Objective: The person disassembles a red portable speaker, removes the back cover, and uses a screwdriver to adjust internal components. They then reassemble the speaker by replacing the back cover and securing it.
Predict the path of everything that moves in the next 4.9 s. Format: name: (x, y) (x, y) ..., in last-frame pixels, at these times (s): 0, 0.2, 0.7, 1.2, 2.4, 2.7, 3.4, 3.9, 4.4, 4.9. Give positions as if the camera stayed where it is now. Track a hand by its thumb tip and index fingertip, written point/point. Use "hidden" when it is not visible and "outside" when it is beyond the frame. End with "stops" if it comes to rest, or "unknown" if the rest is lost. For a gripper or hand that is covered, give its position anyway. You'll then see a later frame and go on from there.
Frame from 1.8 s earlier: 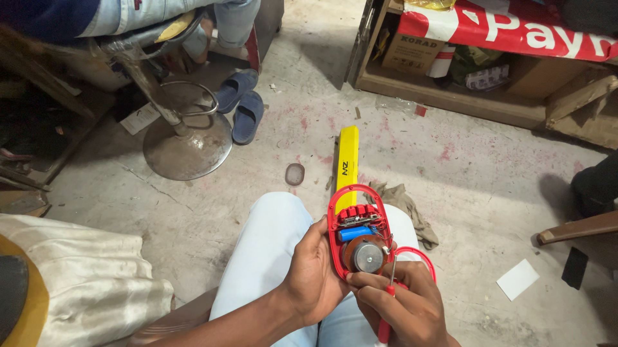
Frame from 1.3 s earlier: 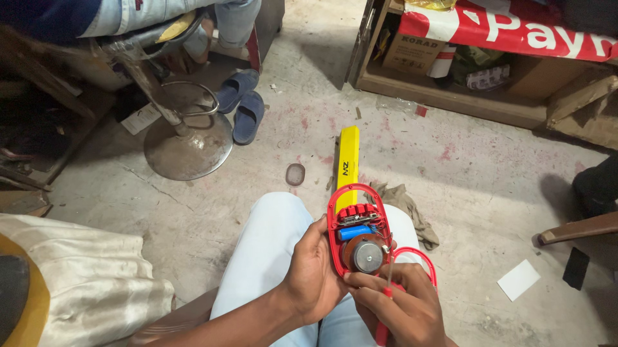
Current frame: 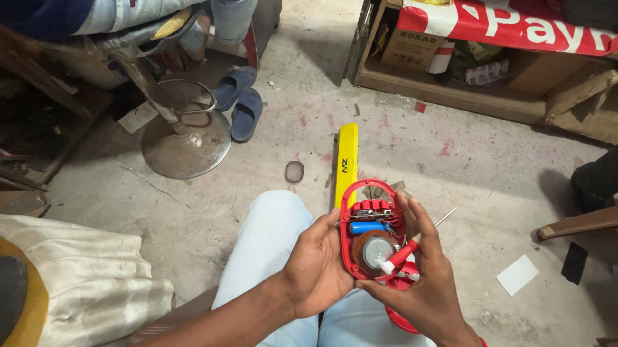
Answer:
open red portable speaker: (372, 231) (364, 222) (360, 220) (361, 222) (361, 220) (366, 227) (377, 232) (404, 212) (401, 213) (398, 215)
red screwdriver with white cap: (413, 246) (460, 264) (405, 291) (401, 288) (472, 275) (436, 231) (452, 234) (481, 232) (476, 231) (473, 232)
left hand: (337, 207)/(386, 212) (328, 202)/(376, 202) (322, 202)/(368, 202) (324, 204)/(369, 202) (325, 201)/(370, 199) (331, 204)/(379, 208) (337, 213)/(381, 223) (337, 241)/(349, 225) (339, 222)/(351, 222) (338, 221)/(353, 220)
right hand: (359, 284)/(411, 199) (431, 256)/(451, 209) (387, 280)/(388, 278) (383, 279)/(385, 275) (460, 275)/(453, 249) (412, 230)/(414, 213) (414, 235)/(425, 221) (441, 223)/(455, 212) (440, 224)/(454, 212) (435, 224)/(451, 214)

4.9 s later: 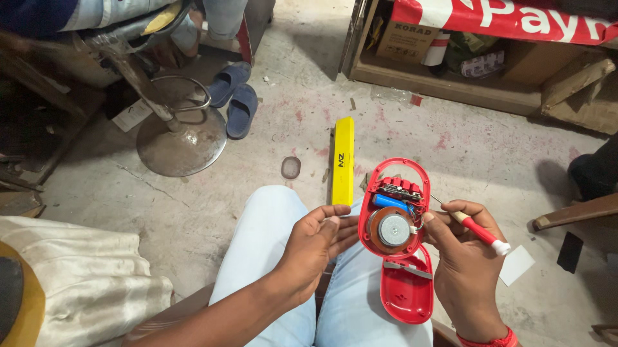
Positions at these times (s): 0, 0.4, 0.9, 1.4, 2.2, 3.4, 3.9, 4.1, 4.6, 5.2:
open red portable speaker: (394, 208) (393, 209) (391, 210) (389, 211) (354, 233) (339, 217) (338, 215) (343, 218) (360, 231) (361, 231)
red screwdriver with white cap: (468, 223) (466, 222) (464, 223) (462, 223) (425, 234) (376, 290) (398, 286) (429, 270) (427, 258) (427, 256)
left hand: (334, 215)/(350, 214) (342, 215)/(356, 215) (347, 221)/(363, 219) (348, 223)/(366, 219) (343, 209)/(376, 222) (321, 197)/(358, 211) (321, 195)/(355, 207) (336, 216)/(363, 217) (358, 247)/(374, 237) (357, 250)/(374, 234)
right hand: (431, 216)/(446, 206) (430, 217)/(443, 207) (428, 218)/(442, 206) (426, 218)/(440, 206) (390, 235)/(399, 222) (357, 281)/(371, 279) (385, 280)/(393, 269) (415, 263)/(417, 248) (390, 254)/(404, 254) (393, 256)/(403, 253)

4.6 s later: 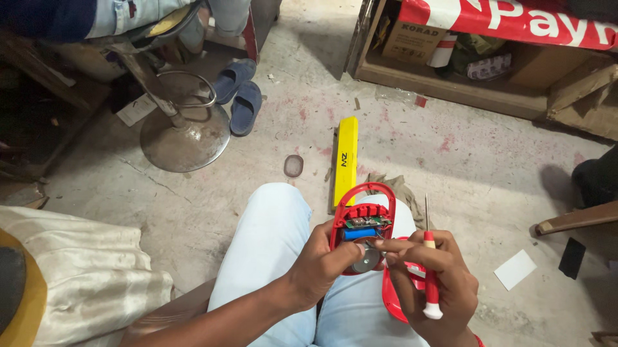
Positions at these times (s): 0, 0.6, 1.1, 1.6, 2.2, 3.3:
red screwdriver with white cap: (430, 258) (429, 257) (424, 258) (470, 272) (436, 289) (429, 292)
right hand: (393, 253)/(407, 253) (396, 256)/(406, 252) (393, 256)/(401, 251) (480, 284)/(448, 247) (419, 278)/(433, 268) (408, 277)/(425, 269)

